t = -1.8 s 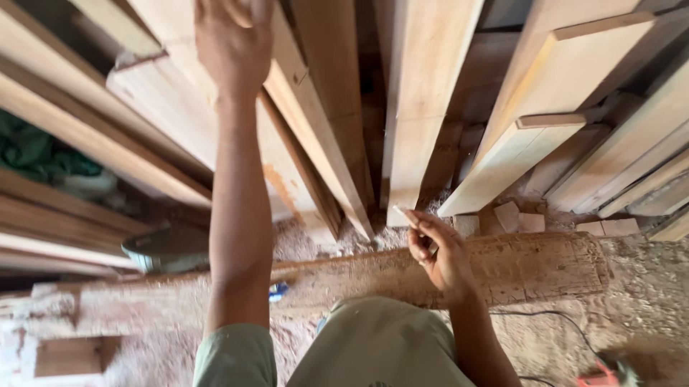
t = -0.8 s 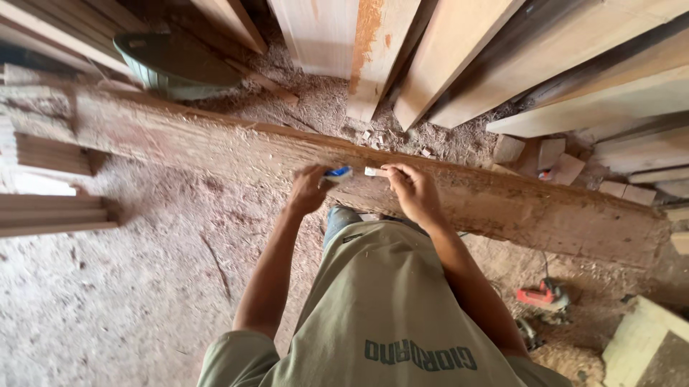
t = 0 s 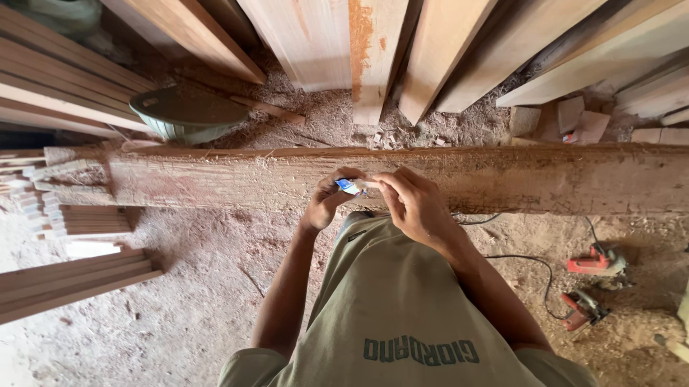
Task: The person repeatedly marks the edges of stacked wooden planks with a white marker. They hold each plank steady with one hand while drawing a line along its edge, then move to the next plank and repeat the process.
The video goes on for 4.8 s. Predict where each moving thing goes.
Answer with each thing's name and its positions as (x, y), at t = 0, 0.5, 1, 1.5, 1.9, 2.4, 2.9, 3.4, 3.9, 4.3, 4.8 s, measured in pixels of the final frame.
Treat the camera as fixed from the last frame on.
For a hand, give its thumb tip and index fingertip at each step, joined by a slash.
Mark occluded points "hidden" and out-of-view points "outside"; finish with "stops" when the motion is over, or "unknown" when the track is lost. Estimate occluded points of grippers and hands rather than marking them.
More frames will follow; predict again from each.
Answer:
small wooden applicator stick: (367, 183) (375, 184) (395, 182) (507, 133) (601, 20) outside outside outside outside outside outside
blue glue packet: (347, 186) (357, 186) (374, 183) (379, 189) (386, 194) stops
long pale wooden plank: (444, 54) (444, 54) (444, 54) (444, 54) (444, 54) (444, 54) outside outside outside outside outside
left hand: (352, 193)/(360, 181) (361, 188)/(366, 180) (365, 182)/(371, 172) (353, 193)/(352, 180) (367, 185)/(360, 151) unknown
right hand: (381, 187)/(377, 179) (386, 188)/(378, 185) (411, 185)/(399, 181) (527, 145)/(513, 135) (610, 40)/(602, 26) outside outside (603, 4)/outside (631, 11)/outside (628, 19)/(607, 5) (619, 27)/(617, 7)

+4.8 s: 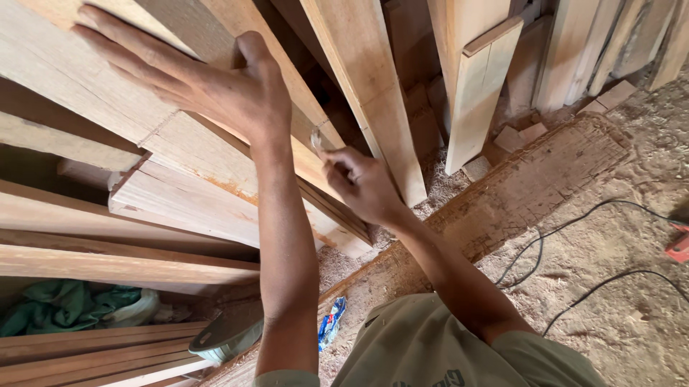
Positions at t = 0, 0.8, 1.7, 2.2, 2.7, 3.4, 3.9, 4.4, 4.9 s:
small wooden applicator stick: (321, 149) (330, 142) (477, 179) (484, 155) (547, 176) (529, 150) (541, 135) (508, 153) (393, 182)
long pale wooden plank: (210, 38) (211, 45) (238, 189) (262, 211) (304, 138) outside (411, 87) stops
long tan wooden plank: (296, 86) (296, 86) (296, 86) (296, 86) (296, 86) (296, 86) (296, 86) (310, 40) (278, 157)
left hand: (231, 41)/(111, 29) (232, 45)/(118, 40) (177, 187)/(106, 214) (162, 247)/(133, 265) (162, 118)/(144, 126) outside outside outside (237, 151)/(145, 197)
right hand: (331, 171)/(330, 162) (349, 155)/(338, 141) (494, 186)/(482, 181) (496, 166)/(490, 157) (557, 188)/(554, 178) (543, 162)/(538, 156) (558, 147)/(551, 141) (532, 160)/(524, 160) (410, 184)/(400, 184)

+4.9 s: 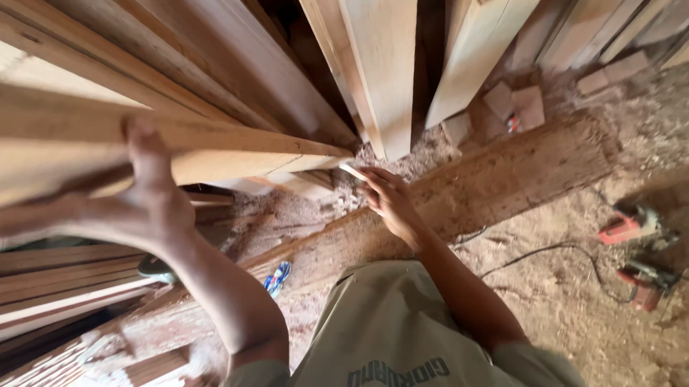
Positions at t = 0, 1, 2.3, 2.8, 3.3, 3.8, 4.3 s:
small wooden applicator stick: (353, 171) (305, 169) (315, 185) (303, 175) (305, 172) (379, 198) (408, 197)
long tan wooden plank: (205, 145) (187, 186) (185, 195) (175, 197) (165, 194) (223, 134) (261, 96)
left hand: (138, 145)/outside (108, 222)/outside (102, 217)/outside (115, 218)/outside (136, 199)/outside unknown
right hand: (371, 177)/(360, 173) (306, 177)/(299, 166) (324, 185)/(317, 190) (311, 181)/(304, 173) (315, 179)/(310, 174) (387, 204)/(385, 202) (417, 207)/(414, 207)

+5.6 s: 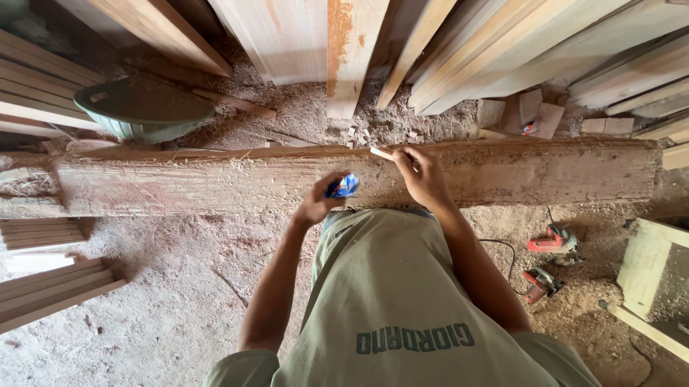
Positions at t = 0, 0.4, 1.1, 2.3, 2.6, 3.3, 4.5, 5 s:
small wooden applicator stick: (382, 154) (382, 185) (382, 190) (495, 125) (491, 124) (457, 94) (464, 55) (469, 52)
blue glue packet: (343, 186) (350, 185) (360, 183) (332, 176) stops
long tan wooden plank: (415, 48) (415, 48) (415, 48) (415, 48) outside outside outside outside
left hand: (340, 203)/(346, 179) (361, 176)/(365, 178) (379, 181)/(371, 172) outside outside outside outside outside
right hand: (398, 157)/(393, 157) (401, 185)/(396, 183) (393, 189)/(386, 192) (504, 144)/(490, 134) (502, 144)/(488, 132) (455, 107)/(451, 98) (466, 69)/(457, 63) (472, 67)/(474, 54)

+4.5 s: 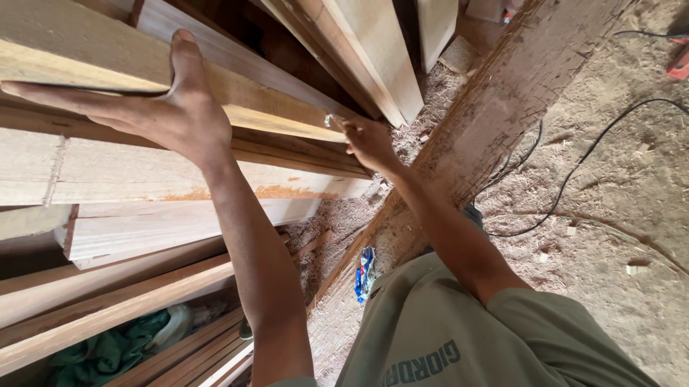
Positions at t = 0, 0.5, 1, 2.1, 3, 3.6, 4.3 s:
small wooden applicator stick: (338, 123) (337, 120) (335, 128) (428, 182) (469, 141) (497, 126) (516, 124)
long tan wooden plank: (237, 99) (236, 99) (238, 103) (192, 130) (184, 8) outside outside
left hand: (176, 46)/(37, 95) (177, 50)/(39, 102) (184, 53)/(47, 111) (212, 164)/(209, 154) outside outside outside
right hand: (348, 129)/(343, 129) (350, 123)/(342, 116) (343, 129)/(334, 126) (440, 180)/(437, 189) (484, 147)/(477, 149) (516, 131)/(506, 132) (531, 129)/(521, 123)

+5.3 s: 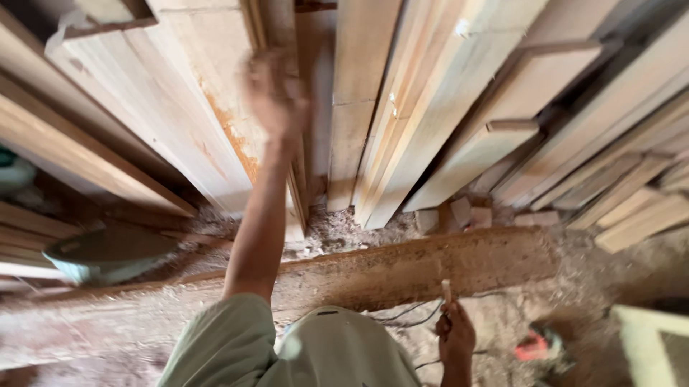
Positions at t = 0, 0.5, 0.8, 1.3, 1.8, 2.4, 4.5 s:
small wooden applicator stick: (447, 292) (438, 286) (427, 275) (315, 272) (271, 269) (248, 277) (342, 221)
blue glue packet: (251, 294) (251, 294) (251, 294) (251, 294) (248, 293) (230, 292) (254, 280)
left hand: (282, 80)/(289, 55) (253, 33)/(209, 5) (220, 24)/outside (243, 306)/(223, 285) (255, 296)/(251, 287) (232, 297)/(243, 280) outside
right hand: (455, 302)/(448, 298) (446, 302)/(441, 291) (437, 288)/(430, 291) (322, 275)/(319, 269) (282, 266)/(277, 264) (261, 279)/(251, 272) (355, 234)/(346, 228)

